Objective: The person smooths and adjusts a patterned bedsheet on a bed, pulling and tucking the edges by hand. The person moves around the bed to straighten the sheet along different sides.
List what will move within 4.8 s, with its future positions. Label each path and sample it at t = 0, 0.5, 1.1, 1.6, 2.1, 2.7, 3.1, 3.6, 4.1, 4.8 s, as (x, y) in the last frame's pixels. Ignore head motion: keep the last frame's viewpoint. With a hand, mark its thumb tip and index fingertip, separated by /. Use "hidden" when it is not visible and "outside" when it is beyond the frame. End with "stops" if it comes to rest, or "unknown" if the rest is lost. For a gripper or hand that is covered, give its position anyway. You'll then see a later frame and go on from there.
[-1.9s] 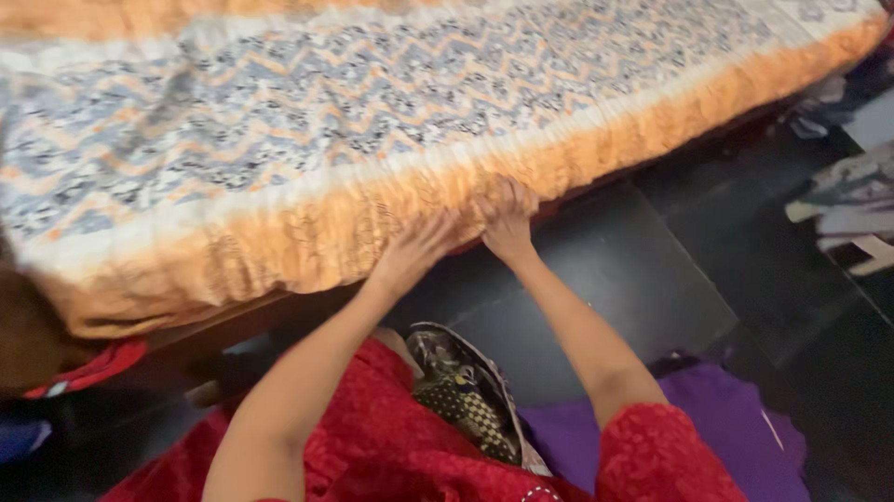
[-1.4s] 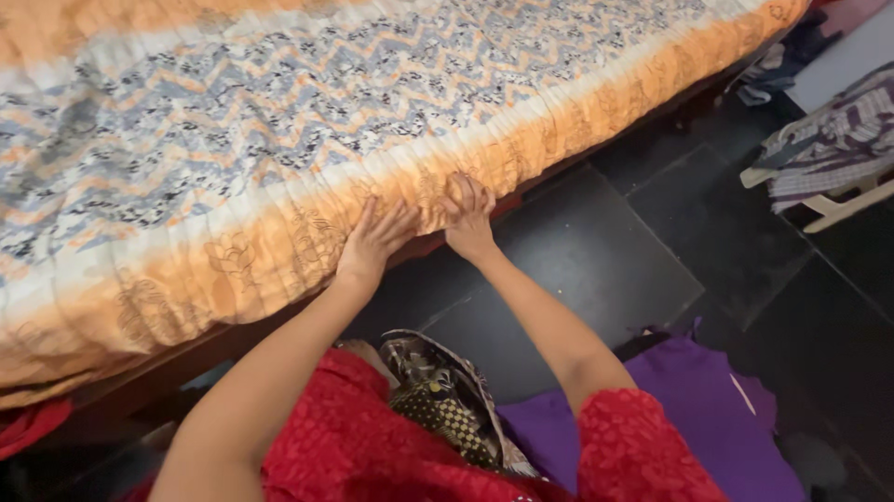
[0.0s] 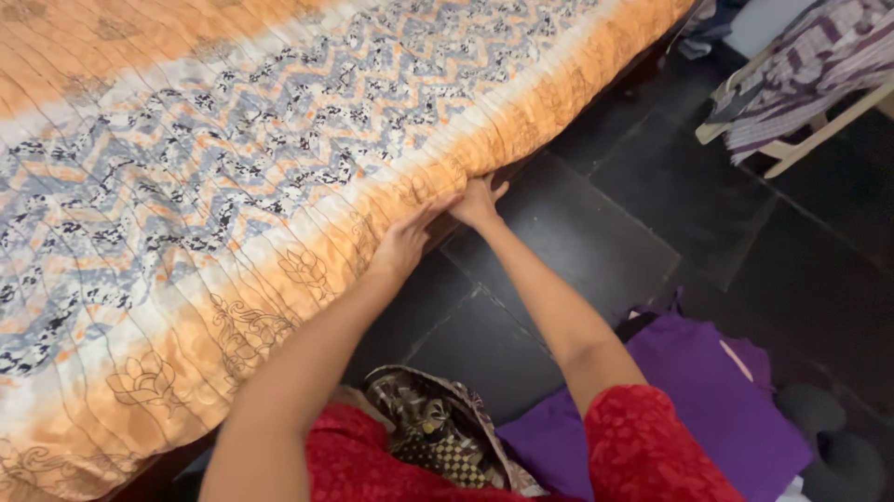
orange and grey patterned bedsheet: (265, 167) (265, 152) (277, 136) (282, 143) (285, 136) (295, 135) (289, 144) (271, 150) (230, 163) (166, 184)
left hand: (415, 247)/(425, 218) (398, 244)/(441, 213) (448, 215)/(472, 185) (415, 217)/(468, 179) (467, 190)/(484, 152) (465, 172)/(468, 123) (467, 171)/(471, 125) (464, 176)/(470, 130) (345, 206)/(333, 154) (239, 200)/(221, 168)
right hand: (434, 200)/(450, 169) (475, 193)/(477, 188) (513, 111)/(532, 112) (541, 87)/(532, 99) (566, 90)/(562, 91) (566, 67)/(570, 61) (560, 87)/(592, 79) (493, 91)/(503, 73) (472, 93)/(491, 72) (280, 129)/(281, 105)

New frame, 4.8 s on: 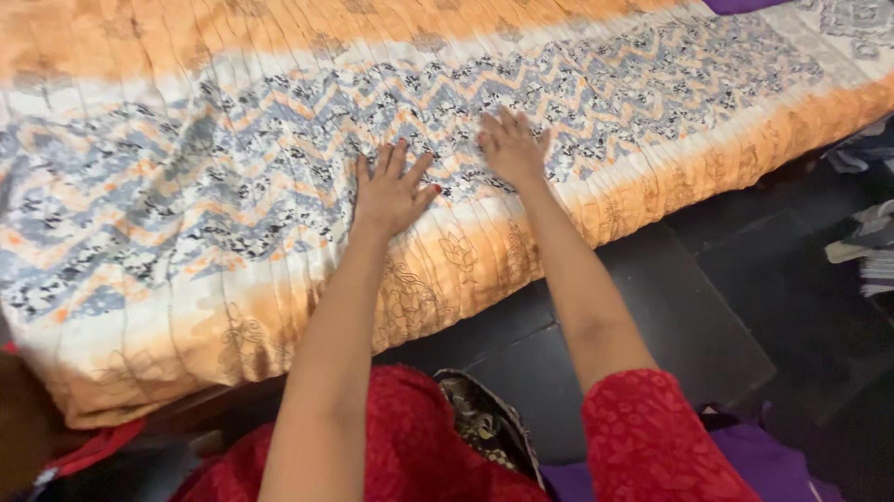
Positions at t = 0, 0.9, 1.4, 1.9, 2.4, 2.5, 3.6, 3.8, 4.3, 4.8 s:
orange and grey patterned bedsheet: (377, 153) (361, 150) (375, 164) (432, 152) (452, 156) (453, 157) (478, 155) (473, 154) (485, 141) (464, 150)
left hand: (438, 188)/(429, 154) (432, 187)/(424, 154) (423, 182)/(419, 150) (427, 189)/(425, 155) (599, 274)/(628, 252) (605, 278)/(631, 266) (630, 248)/(656, 211) (642, 230)/(663, 187) (635, 238)/(665, 191) (635, 253)/(659, 214)
right hand: (482, 135)/(486, 114) (500, 137)/(508, 116) (503, 143)/(512, 124) (637, 170)/(657, 156) (692, 186)/(718, 186) (691, 182)/(719, 182) (719, 182)/(742, 183) (741, 173)/(742, 186) (757, 142)/(733, 156) (629, 154)/(640, 133)

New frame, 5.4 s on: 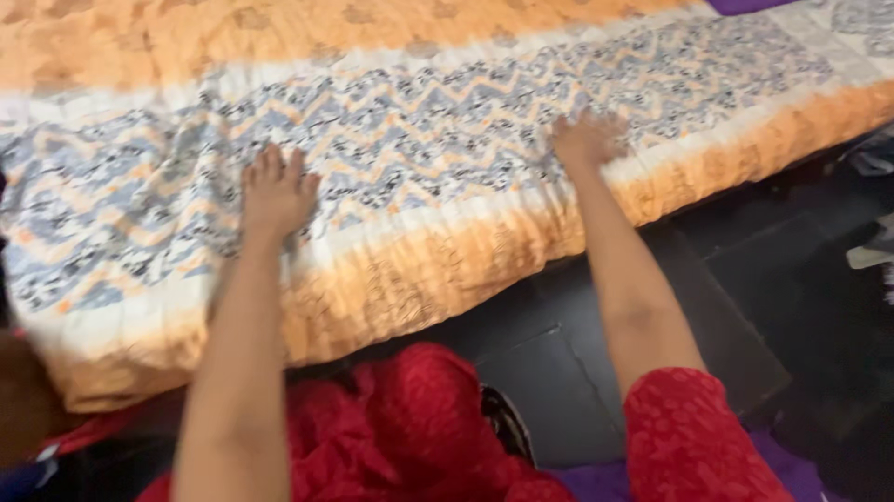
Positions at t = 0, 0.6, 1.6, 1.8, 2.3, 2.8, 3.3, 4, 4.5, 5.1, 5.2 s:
orange and grey patterned bedsheet: (391, 153) (395, 128) (350, 127) (336, 133) (346, 131) (355, 120) (346, 142) (354, 142) stops
left hand: (312, 176)/(293, 148) (311, 170)/(298, 144) (204, 156)/(190, 126) (89, 144)/(73, 124) (54, 158)/(17, 140) (179, 152)/(168, 132) (180, 159)/(167, 140) stops
right hand: (560, 118)/(589, 104) (340, 155)/(340, 133) (324, 114)/(335, 93) (305, 121)/(314, 97) (510, 138)/(525, 124) (167, 146)/(161, 122) (513, 129)/(517, 125) (234, 138)/(234, 115) (247, 132)/(254, 112) (511, 133)/(531, 118) (537, 144)/(558, 130)

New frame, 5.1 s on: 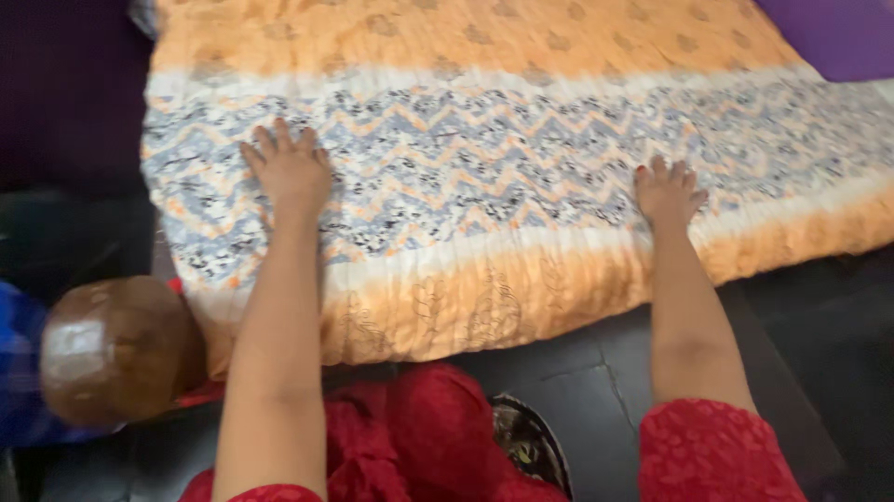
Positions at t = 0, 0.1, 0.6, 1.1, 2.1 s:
orange and grey patterned bedsheet: (482, 153) (485, 153) (503, 193) (526, 196) (551, 171)
left hand: (319, 152)/(306, 131) (317, 152)/(303, 131) (446, 199)/(422, 168) (617, 318)/(655, 305) (668, 304)/(672, 295)
right hand: (641, 171)/(661, 158) (667, 186)/(688, 174) (658, 233)/(672, 210) (688, 296)/(714, 276) (768, 271)/(764, 269)

